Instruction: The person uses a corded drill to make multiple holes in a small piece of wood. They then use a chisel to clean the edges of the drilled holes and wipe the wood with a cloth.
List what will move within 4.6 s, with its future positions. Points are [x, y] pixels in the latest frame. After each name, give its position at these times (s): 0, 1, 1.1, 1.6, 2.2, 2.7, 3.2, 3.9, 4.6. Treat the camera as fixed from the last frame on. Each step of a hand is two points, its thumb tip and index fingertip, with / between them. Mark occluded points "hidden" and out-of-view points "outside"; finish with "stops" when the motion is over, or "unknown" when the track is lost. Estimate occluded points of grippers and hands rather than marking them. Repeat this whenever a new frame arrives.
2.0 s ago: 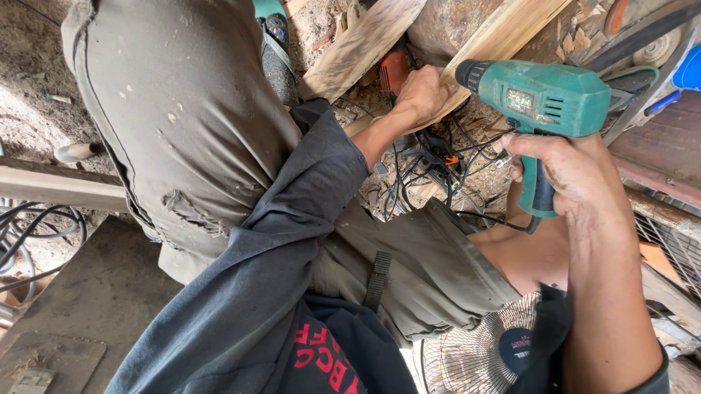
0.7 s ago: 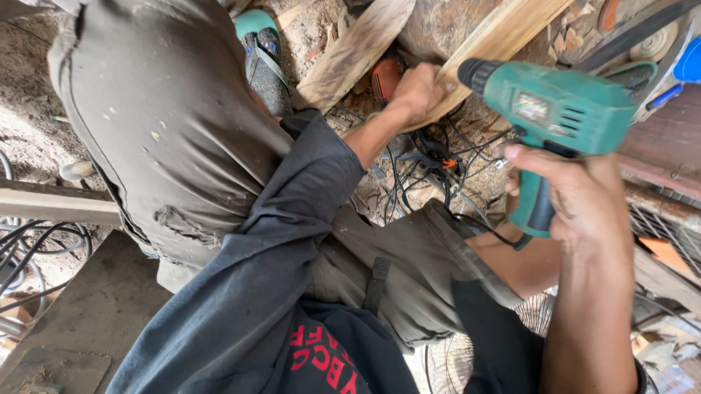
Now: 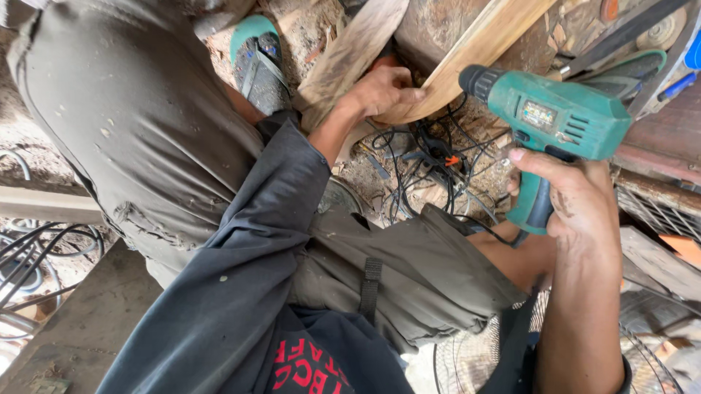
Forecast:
teal corded drill: [550, 123] [534, 116] [532, 116] [529, 112] [528, 111] [525, 112] [525, 112] [524, 108] [520, 106]
left hand: [423, 93]/[407, 71] [434, 75]/[421, 87] [434, 74]/[421, 87] [433, 72]/[423, 83] [437, 77]/[424, 82] [436, 71]/[422, 82] [434, 70]/[422, 86] [430, 78]/[422, 79] [430, 79]/[422, 87]
right hand: [517, 154]/[536, 120] [505, 144]/[527, 110] [504, 144]/[528, 108] [501, 141]/[527, 104] [499, 138]/[516, 107] [498, 140]/[516, 108] [498, 140]/[519, 104] [499, 135]/[516, 102] [498, 133]/[508, 104]

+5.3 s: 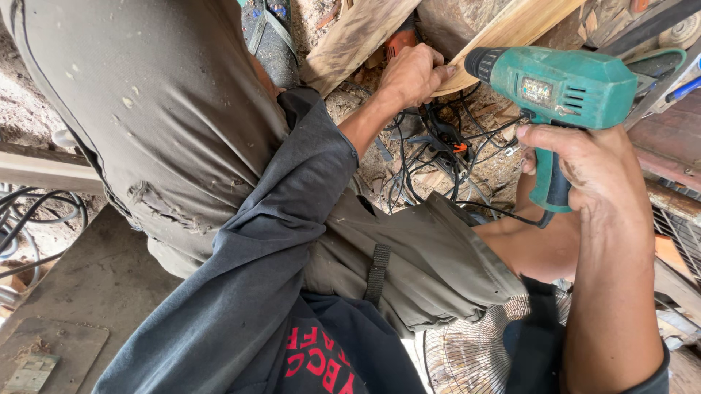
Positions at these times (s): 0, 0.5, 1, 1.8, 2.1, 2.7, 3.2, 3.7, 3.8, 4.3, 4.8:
teal corded drill: [552, 101] [546, 95] [546, 95] [591, 136] [571, 133] [563, 130] [554, 127] [553, 125] [554, 125] [563, 124] [633, 141]
curved light wooden piece with groove: [512, 26] [512, 21] [512, 21] [521, 18] [516, 21] [516, 22] [519, 23] [523, 21] [523, 21] [535, 19] [482, 73]
left hand: [454, 67]/[443, 75] [456, 68]/[445, 73] [455, 63]/[443, 71] [444, 52]/[451, 43] [443, 48]/[450, 44] [438, 27]/[444, 45] [440, 55]/[447, 60] [444, 53]/[451, 57] [444, 53]/[452, 57] [451, 52]/[452, 51] [419, 115]/[415, 78]
right hand: [525, 130]/[538, 98] [519, 127]/[534, 92] [518, 126]/[539, 86] [553, 166]/[574, 136] [537, 161]/[557, 131] [529, 159]/[548, 129] [522, 156]/[544, 126] [519, 155]/[544, 122] [519, 154]/[543, 121] [524, 155]/[546, 125] [589, 164]/[616, 135]

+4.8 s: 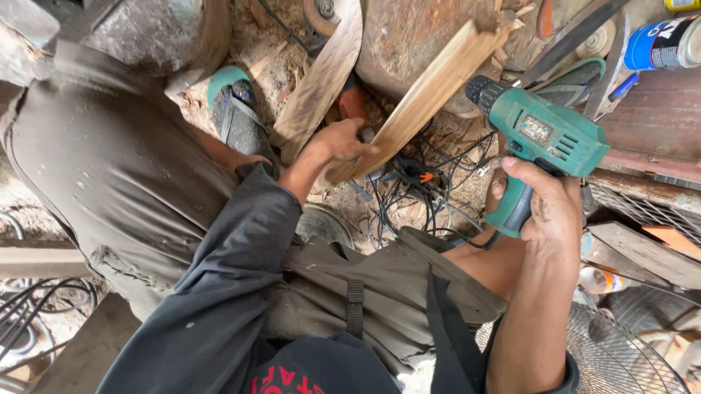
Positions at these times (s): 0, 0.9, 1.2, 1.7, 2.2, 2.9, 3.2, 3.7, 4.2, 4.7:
teal corded drill: [538, 136] [522, 115] [513, 106] [506, 102] [509, 98] stops
curved light wooden piece with groove: [422, 101] [369, 133] [367, 134] [367, 131] stops
left hand: [376, 146]/[367, 115] [381, 117]/[370, 104] stops
right hand: [507, 160]/[527, 133] [497, 143]/[512, 119] [489, 133]/[508, 104] [485, 129]/[497, 104] [487, 127]/[498, 104] stops

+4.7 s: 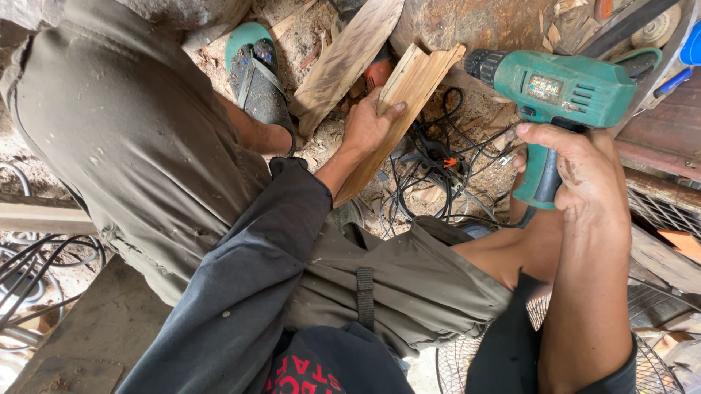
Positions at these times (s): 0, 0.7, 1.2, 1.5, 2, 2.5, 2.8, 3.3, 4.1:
teal corded drill: [553, 97] [559, 96] [555, 88] [554, 87] [546, 84] [559, 87] [586, 118] [561, 119] [533, 105]
curved light wooden piece with groove: [391, 118] [392, 119] [391, 118] [390, 116] [392, 118] [400, 114] [408, 106] [390, 116] [397, 112]
left hand: [403, 107]/[388, 90] [405, 107]/[383, 87] [404, 108]/[384, 88] [404, 108]/[381, 88] [405, 108]/[382, 87] [410, 104]/[385, 86] [424, 88]/[420, 65] [409, 80]/[414, 75] [427, 60]/[415, 64]
right hand: [525, 128]/[541, 102] [531, 125]/[560, 92] [531, 121]/[545, 92] [525, 119]/[540, 90] [517, 117]/[539, 79] [528, 120]/[554, 83] [551, 149]/[567, 113] [530, 152]/[546, 120] [506, 139]/[531, 99]

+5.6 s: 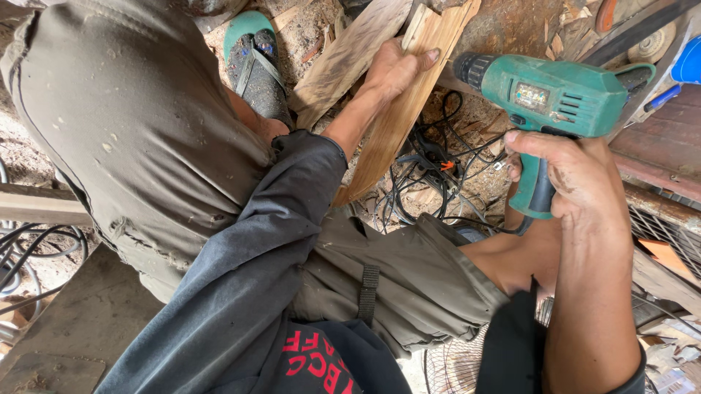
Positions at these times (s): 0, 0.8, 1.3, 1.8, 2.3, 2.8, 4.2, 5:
teal corded drill: [543, 105] [561, 109] [564, 109] [557, 110] [554, 110] [557, 107] [550, 108] [540, 99]
left hand: [437, 56]/[426, 60] [448, 66]/[429, 58] stops
right hand: [514, 134]/[532, 99] [534, 140]/[549, 106] [532, 142]/[549, 105] [526, 141]/[546, 107] [525, 141]/[546, 106] [527, 139]/[552, 102] [521, 137]/[534, 108] [512, 130]/[529, 98]

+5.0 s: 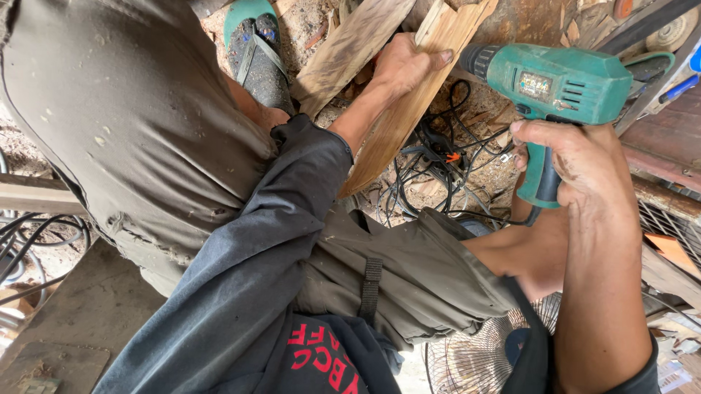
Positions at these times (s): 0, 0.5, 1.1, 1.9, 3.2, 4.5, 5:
teal corded drill: [550, 94] [633, 109] [578, 130] [567, 115] [566, 113] [562, 102] [555, 98]
curved light wooden piece with groove: [410, 96] [411, 92] [412, 88] [417, 75] stops
left hand: [448, 60]/[435, 56] [454, 55]/[430, 43] [445, 43]/[426, 11] [449, 34]/[433, 15] [450, 36]/[429, 8] [452, 35]/[434, 24] [453, 35]/[438, 25]
right hand: [520, 126]/[538, 93] [579, 146]/[595, 112] [547, 157]/[563, 121] [534, 148]/[550, 114] [534, 142]/[552, 108] [528, 136]/[540, 102] [524, 133]/[536, 102]

